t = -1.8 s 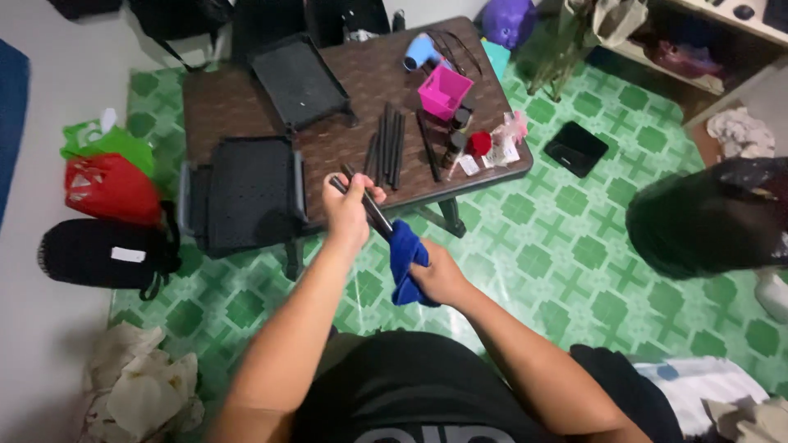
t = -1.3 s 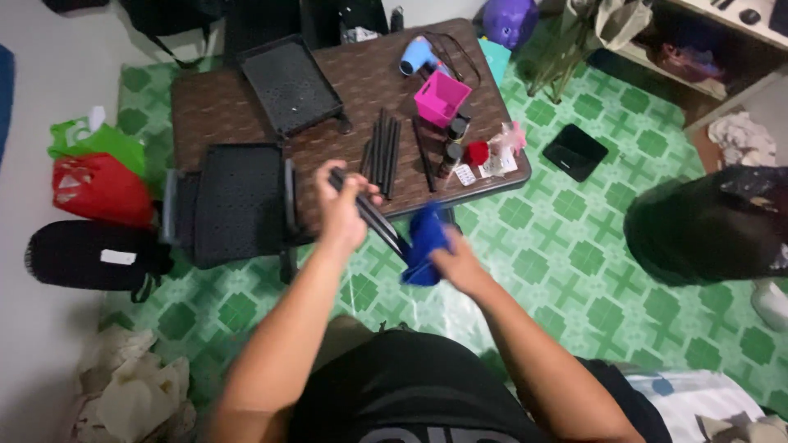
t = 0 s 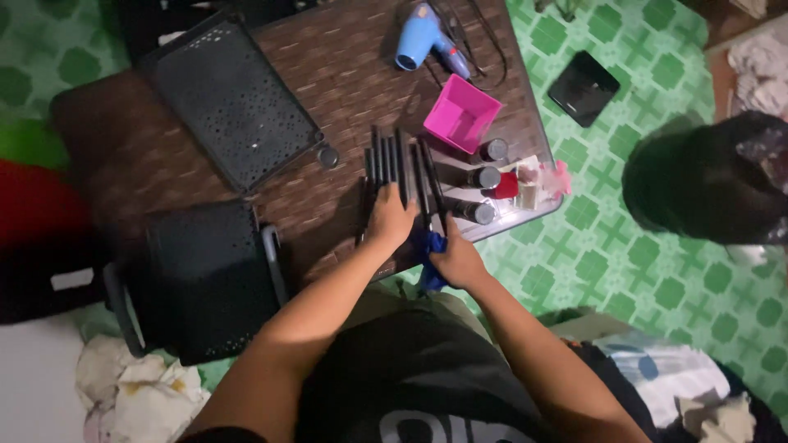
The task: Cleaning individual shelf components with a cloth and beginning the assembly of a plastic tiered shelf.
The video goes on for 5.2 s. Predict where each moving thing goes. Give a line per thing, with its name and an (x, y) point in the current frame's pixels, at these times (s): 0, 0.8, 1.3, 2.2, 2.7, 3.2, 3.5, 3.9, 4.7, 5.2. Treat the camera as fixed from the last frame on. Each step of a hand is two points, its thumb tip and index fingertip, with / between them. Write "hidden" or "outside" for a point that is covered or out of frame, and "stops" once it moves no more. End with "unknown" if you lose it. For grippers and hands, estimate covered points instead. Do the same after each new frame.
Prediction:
blue cloth: (432, 261) (422, 254) (405, 239) (325, 200) (289, 365) (197, 433) outside outside outside outside
black perforated tray with wheels: (236, 103) (236, 103) (232, 99) outside outside outside outside outside outside outside
left hand: (411, 201)/(393, 185) (361, 211)/(351, 204) (284, 151)/(290, 145) (334, 351)/(317, 307) (332, 398)/(311, 355) outside/(212, 442) outside outside outside/(202, 421) outside/(188, 432)
right hand: (435, 256)/(451, 212) (427, 249)/(432, 203) (409, 234)/(414, 203) (338, 202)/(338, 198) (324, 369)/(296, 370) outside outside outside outside outside

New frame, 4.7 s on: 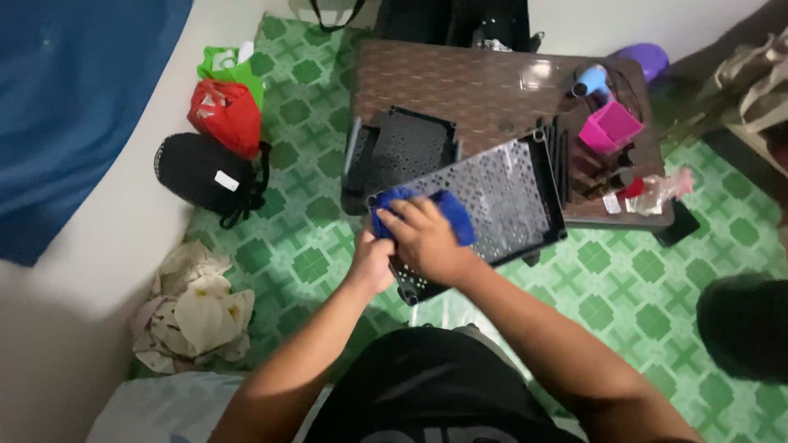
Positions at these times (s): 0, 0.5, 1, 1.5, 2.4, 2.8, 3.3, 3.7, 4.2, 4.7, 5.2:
blue cloth: (431, 213) (395, 224) (484, 191) (495, 191) (454, 226) (439, 231) (487, 205) (428, 219) (472, 205) (440, 215) (477, 168)
black perforated tray with wheels: (472, 213) (440, 224) (425, 232) (425, 225) (382, 219) (379, 228) (380, 234) (376, 213) (416, 215) (406, 191) (423, 171)
left hand: (391, 246)/(392, 214) (389, 241)/(391, 206) (367, 242)/(378, 220) (359, 236)/(365, 221) (416, 221)/(414, 190) (410, 230)/(410, 229) (372, 221)/(380, 217) (355, 205)/(365, 193) (352, 209)/(358, 196) (383, 216)/(385, 202) (379, 233)/(388, 209)
right hand: (395, 240)/(383, 213) (411, 244)/(399, 222) (485, 193)/(490, 169) (505, 192)/(503, 176) (462, 234)/(460, 210) (434, 217)/(431, 205) (497, 186)/(490, 175) (445, 242)/(444, 203) (501, 199)/(480, 177) (438, 237)/(440, 209) (488, 186)/(490, 159)

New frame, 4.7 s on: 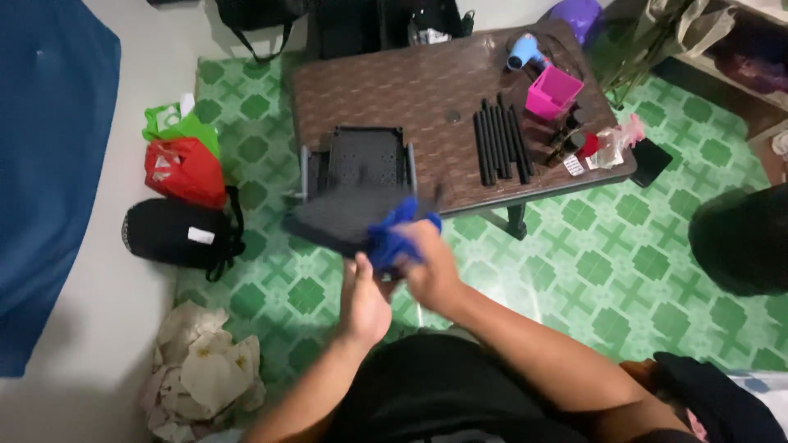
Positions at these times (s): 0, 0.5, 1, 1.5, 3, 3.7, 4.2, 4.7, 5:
blue cloth: (396, 234) (427, 177) (415, 208) (406, 234) (453, 222) (440, 230) (363, 248) (408, 240) (442, 216)
black perforated tray with wheels: (357, 219) (371, 195) (425, 250) (399, 248) (376, 248) (346, 267) (356, 254) (344, 265) (350, 252)
left hand: (343, 246)/(347, 230) (345, 263)/(351, 237) (381, 296)/(393, 260) (359, 267)/(361, 240) (320, 280)/(321, 258) (362, 266)/(353, 253) (356, 268)/(355, 253) (348, 281)/(355, 264) (324, 291)/(330, 266)
right hand: (400, 256)/(395, 228) (442, 192)/(437, 166) (374, 248)/(361, 213) (415, 225)/(433, 203) (467, 179)/(461, 192) (512, 149)/(485, 166) (367, 245)/(371, 230) (409, 247)/(418, 236) (472, 181)/(463, 178)

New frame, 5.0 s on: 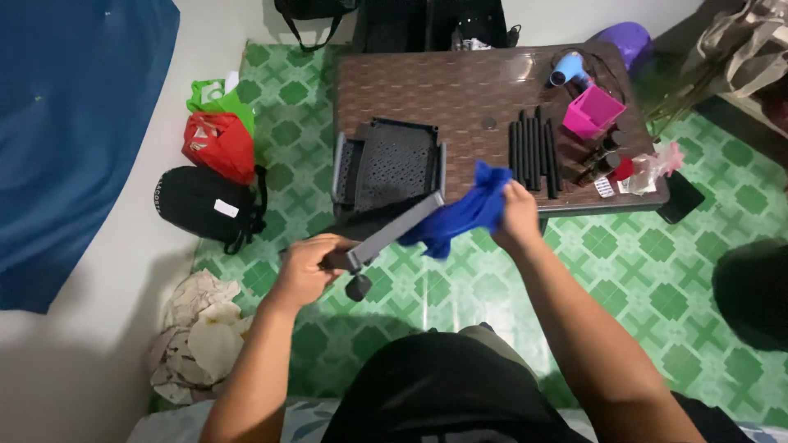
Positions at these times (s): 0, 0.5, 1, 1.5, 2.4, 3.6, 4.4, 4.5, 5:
blue cloth: (465, 213) (487, 198) (443, 239) (478, 190) (374, 269) (443, 200) (429, 193) (442, 185) (393, 219)
black perforated tray with wheels: (376, 234) (370, 217) (358, 175) (360, 197) (404, 209) (436, 221) (416, 213) (415, 215) (422, 210)
left hand: (345, 269)/(354, 244) (339, 257)/(340, 238) (321, 220)/(307, 203) (340, 232)/(324, 205) (357, 227)/(358, 208) (390, 257)/(372, 208) (383, 247)/(363, 198) stops
right hand: (500, 182)/(491, 178) (504, 160)/(483, 157) (445, 220)/(439, 221) (476, 159)/(479, 145) (393, 284)/(367, 255) (438, 168)/(428, 148) (437, 220)/(432, 197) (476, 164)/(478, 151) (407, 252)/(393, 221)

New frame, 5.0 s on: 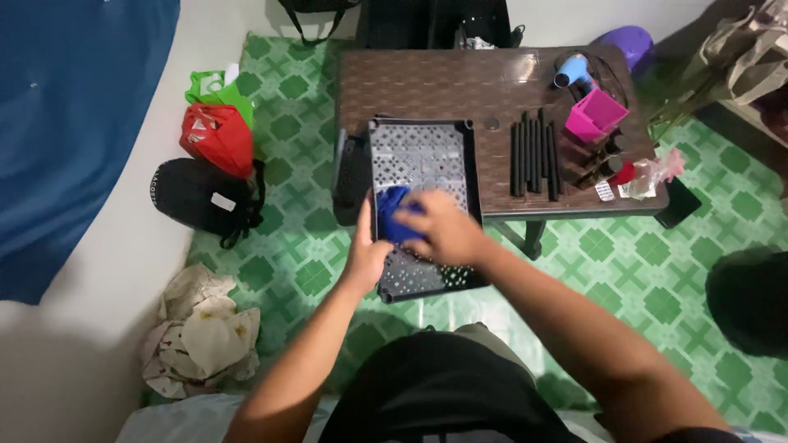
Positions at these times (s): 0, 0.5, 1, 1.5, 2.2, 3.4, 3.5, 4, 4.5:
blue cloth: (398, 215) (419, 217) (522, 177) (529, 147) (506, 132) (386, 239) (389, 225) (367, 217) (356, 233)
black perforated tray with wheels: (426, 207) (387, 201) (498, 168) (477, 154) (479, 144) stops
left hand: (389, 245)/(372, 193) (374, 230)/(355, 186) (469, 172)/(459, 152) (447, 161)/(440, 149) (495, 135)/(490, 121) (410, 193)/(395, 191) (395, 227)/(378, 209) (314, 213)/(314, 212) (308, 208)/(317, 202)
right hand: (410, 248)/(397, 217) (433, 242)/(427, 210) (532, 172)/(547, 155) (555, 137)/(541, 130) (519, 143)/(520, 109) (406, 224)/(404, 205) (435, 213)/(417, 199) (422, 176)/(413, 174) (390, 198)/(382, 195)

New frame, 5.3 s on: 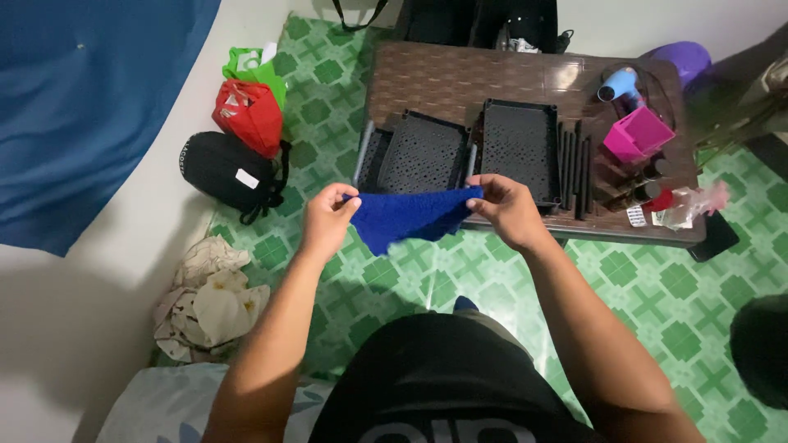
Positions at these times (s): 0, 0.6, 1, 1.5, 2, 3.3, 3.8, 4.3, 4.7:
blue cloth: (410, 214) (424, 210) (400, 220) (421, 226) (437, 215) (499, 141) (495, 104) (510, 124) (502, 131)
black perforated tray with wheels: (520, 153) (520, 153) (520, 153) (520, 153) (520, 153) (510, 163) (513, 179) (506, 170) (508, 171)
left hand: (360, 202)/(356, 195) (358, 195)/(360, 187) (374, 225)/(380, 215) (375, 211)/(368, 197) (386, 212)/(380, 201) (477, 201)/(468, 200) (472, 205)/(464, 203) (469, 206)/(465, 216) (472, 214)/(458, 208)
right hand: (470, 201)/(468, 185) (485, 192)/(488, 190) (446, 219)/(439, 214) (478, 206)/(490, 195) (491, 218)/(499, 207) (506, 160)/(495, 139) (513, 113)/(504, 98) (525, 125)/(515, 112) (506, 150)/(495, 131)

